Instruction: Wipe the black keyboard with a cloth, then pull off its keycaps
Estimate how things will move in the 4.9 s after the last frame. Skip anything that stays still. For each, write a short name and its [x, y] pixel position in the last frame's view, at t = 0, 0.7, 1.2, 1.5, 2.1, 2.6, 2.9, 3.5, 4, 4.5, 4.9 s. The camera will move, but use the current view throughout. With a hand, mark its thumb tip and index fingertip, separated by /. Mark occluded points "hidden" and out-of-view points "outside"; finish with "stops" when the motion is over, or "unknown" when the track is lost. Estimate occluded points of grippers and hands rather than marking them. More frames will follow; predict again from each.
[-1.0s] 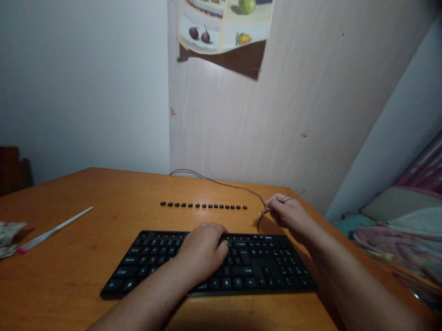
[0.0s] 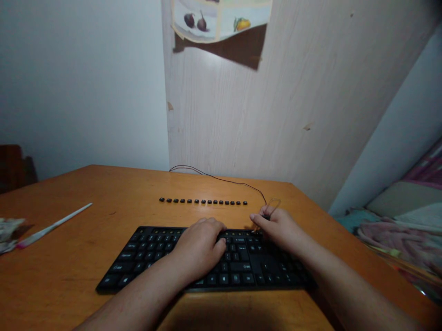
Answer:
wire keycap puller with black handle: [265, 216] [262, 218] [267, 214] [274, 207] [262, 225] [247, 235] [251, 231] [262, 200] [260, 203] [260, 202] [276, 197]
black keycap: hidden hidden hidden [254, 223] [236, 232] [231, 231] [234, 227] [254, 203] stops
left hand: [224, 240]/[227, 235] [224, 241]/[227, 235] [224, 242]/[227, 235] [228, 239]/[229, 232] [240, 237]/[238, 234] [231, 229]/[228, 224] [230, 230]/[228, 220] [223, 233]/[226, 228] [223, 236]/[225, 231] stops
right hand: [252, 216]/[260, 225] [253, 222]/[256, 227] [256, 217]/[260, 218] [260, 207]/[263, 212] [241, 218]/[245, 231] [237, 236]/[231, 230] [242, 230]/[237, 228] [256, 204]/[255, 204] [254, 205]/[252, 204] [255, 204]/[253, 201] [266, 195]/[264, 200]

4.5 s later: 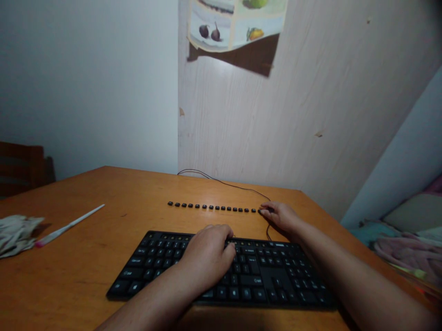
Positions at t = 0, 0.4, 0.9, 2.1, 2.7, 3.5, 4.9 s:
wire keycap puller with black handle: [269, 210] [288, 206] [292, 216] [285, 225] [279, 228] [276, 230] [288, 227]
left hand: [233, 244]/[234, 241] [234, 245]/[234, 243] [232, 245]/[233, 243] [229, 245]/[232, 243] [230, 246]/[233, 243] [230, 248]/[233, 244] [253, 249]/[252, 237]
right hand: [263, 212]/[261, 208] [276, 203]/[274, 208] [279, 217]/[278, 216] [273, 225]/[274, 232] [269, 228]/[271, 237] [267, 232]/[269, 238] [270, 224]/[276, 238]

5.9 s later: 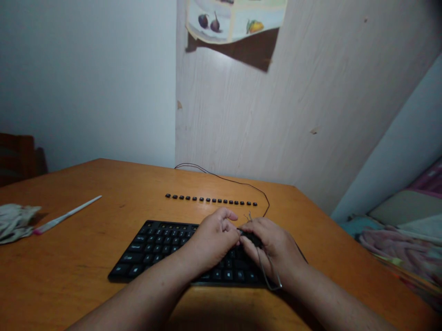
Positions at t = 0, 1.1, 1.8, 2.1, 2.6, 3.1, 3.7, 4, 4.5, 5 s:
wire keycap puller with black handle: [254, 240] [270, 205] [270, 205] [269, 204] [279, 199] [300, 187] [305, 193] [325, 197] [307, 196] [289, 199]
black keycap: [240, 233] [262, 204] stops
left hand: [240, 234]/[239, 220] [213, 193]/[211, 192] [214, 194]/[212, 194] [214, 194]/[211, 193] [193, 179]/[192, 182] [163, 170]/[164, 175] [156, 172]/[157, 181] [155, 172]/[154, 182] [130, 170]/[131, 179] [137, 185]/[139, 195]
right hand: [245, 241]/[239, 236] [263, 208]/[261, 207] [263, 208]/[261, 206] [263, 208]/[260, 206] [270, 198]/[268, 197] [297, 178]/[291, 177] [306, 183]/[308, 186] [316, 187]/[320, 189] [297, 186]/[296, 186] unknown

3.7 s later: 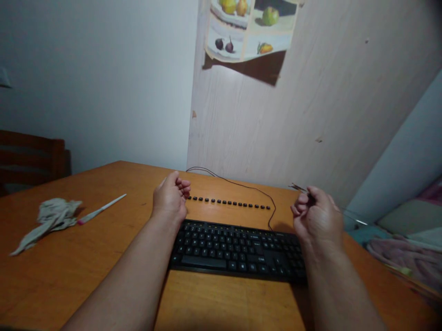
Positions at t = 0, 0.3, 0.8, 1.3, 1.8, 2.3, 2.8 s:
wire keycap puller with black handle: [311, 196] [329, 200] [313, 199] [296, 201] [280, 203] [277, 205] [271, 206]
left hand: [179, 173]/[179, 181] [178, 173]/[178, 182] [157, 171]/[158, 179] [160, 185]/[161, 193] [172, 191]/[174, 201] [177, 194]/[178, 205] [177, 195]/[179, 204]
right hand: [312, 187]/[314, 189] [321, 191]/[325, 193] [304, 190]/[302, 190] unknown

